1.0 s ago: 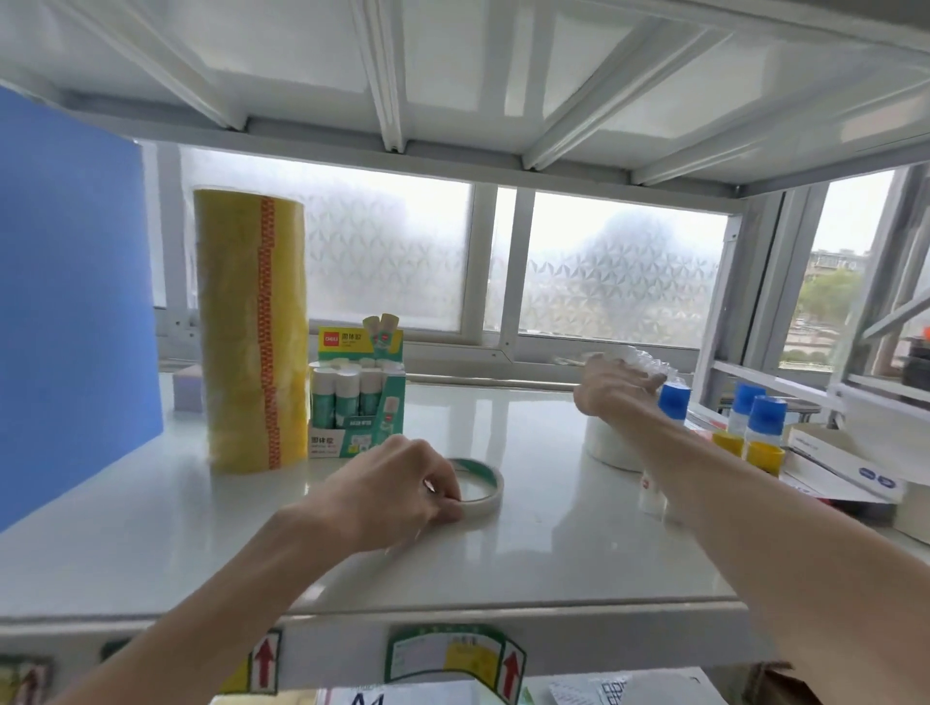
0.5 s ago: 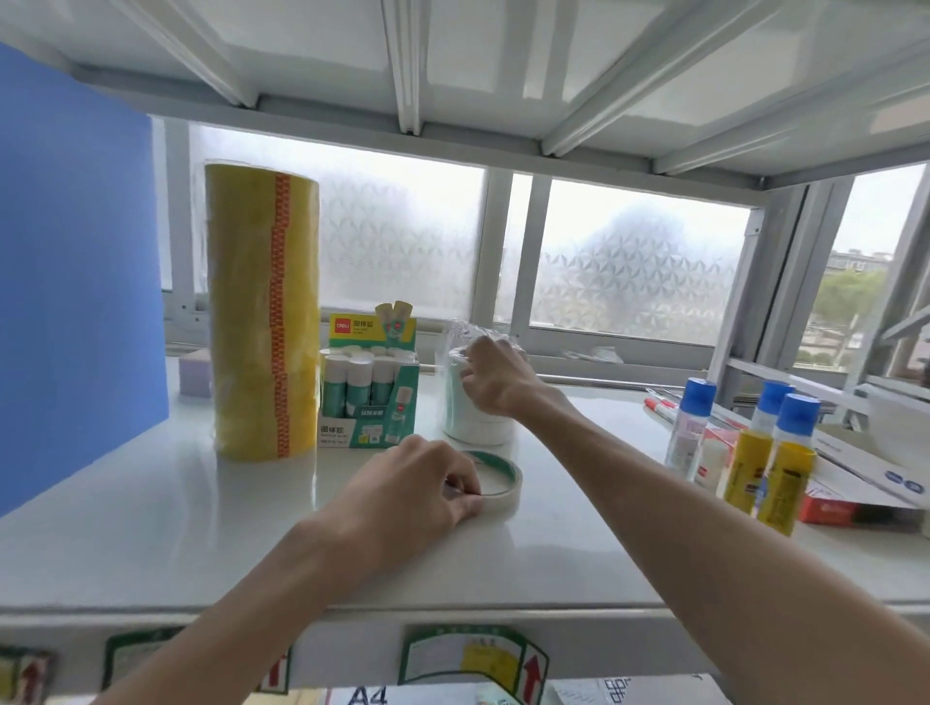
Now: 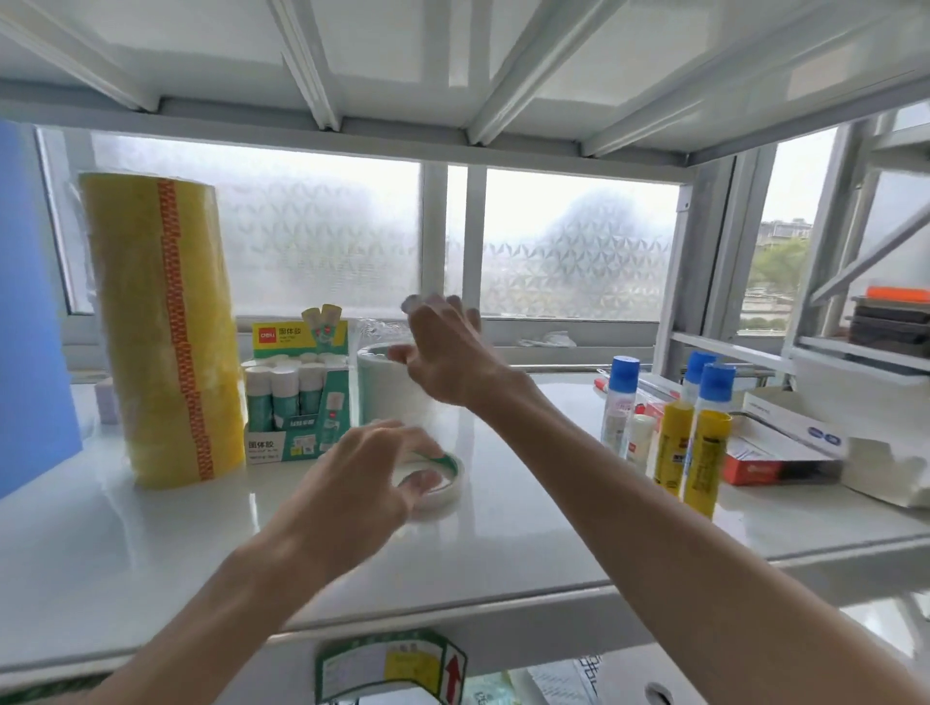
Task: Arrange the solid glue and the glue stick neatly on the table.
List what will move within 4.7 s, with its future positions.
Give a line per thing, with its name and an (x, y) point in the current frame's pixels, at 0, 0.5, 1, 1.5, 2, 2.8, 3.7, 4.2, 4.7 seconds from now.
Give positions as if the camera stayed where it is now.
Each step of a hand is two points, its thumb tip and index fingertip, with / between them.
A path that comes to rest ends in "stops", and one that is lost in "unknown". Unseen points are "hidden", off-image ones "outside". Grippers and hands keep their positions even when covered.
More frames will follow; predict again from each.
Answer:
clear glue bottle with blue cap: (618, 407) (618, 407) (616, 418) (515, 390) (462, 390) (463, 388) (461, 386) stops
clear glue bottle with blue cap: (693, 388) (693, 388) (690, 391) (621, 364) (493, 383) (484, 384) stops
clear glue bottle with blue cap: (711, 407) (711, 407) (709, 402) (640, 381) (518, 389) (508, 386) stops
small white glue stick: (638, 443) (638, 443) (638, 443) (638, 443) (638, 443) (638, 443) (638, 443) (639, 458) (570, 390)
left hand: (446, 475)/(446, 453) (660, 329)/(619, 338) (652, 367)/(624, 355) (546, 349)/(523, 337) (481, 349)/(468, 336) (490, 352)/(479, 330) (473, 335)/(470, 297) (622, 461)/(605, 437) (572, 391)/(557, 389)
right hand: (392, 351)/(408, 327) (687, 325)/(739, 351) (670, 373)/(712, 374) (614, 341)/(635, 337) (501, 355)/(505, 353) (502, 365)/(498, 346) (555, 358)/(566, 327) (635, 449)/(642, 439) (574, 389)/(578, 378)

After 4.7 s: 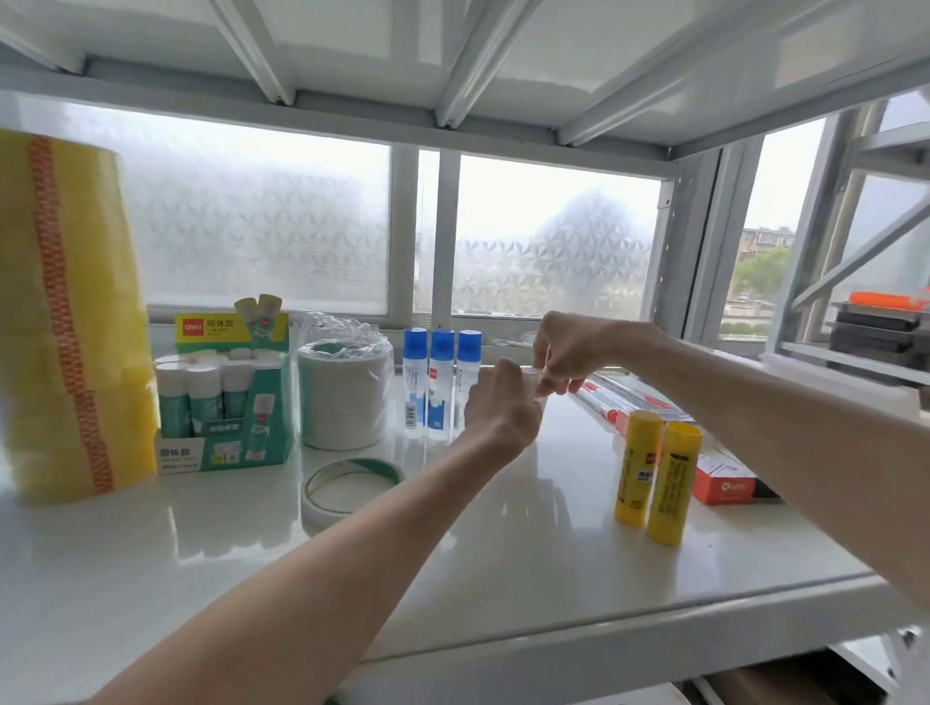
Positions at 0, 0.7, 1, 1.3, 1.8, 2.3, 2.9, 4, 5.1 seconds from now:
yellow glue stick: (636, 468) (636, 468) (636, 468) (638, 466) (588, 411) (572, 389) (571, 385) (567, 394) (567, 394)
yellow glue stick: (673, 483) (673, 483) (673, 483) (677, 485) (633, 411) (600, 393) (587, 395) stops
left hand: (537, 396)/(521, 393) (519, 405)/(506, 387) (527, 416)/(528, 407) (649, 500)/(607, 438) (601, 426)/(577, 416) (580, 419)/(572, 406) (584, 433)/(574, 416) (372, 453)/(375, 440) (448, 364)/(444, 334)
right hand: (539, 393)/(545, 382) (539, 388)/(530, 354) (677, 324)/(662, 318) (665, 532)/(673, 497) (614, 438)/(629, 438) (591, 416)/(603, 414) (617, 413)/(619, 420) (453, 434)/(463, 427) (457, 421)/(467, 416)

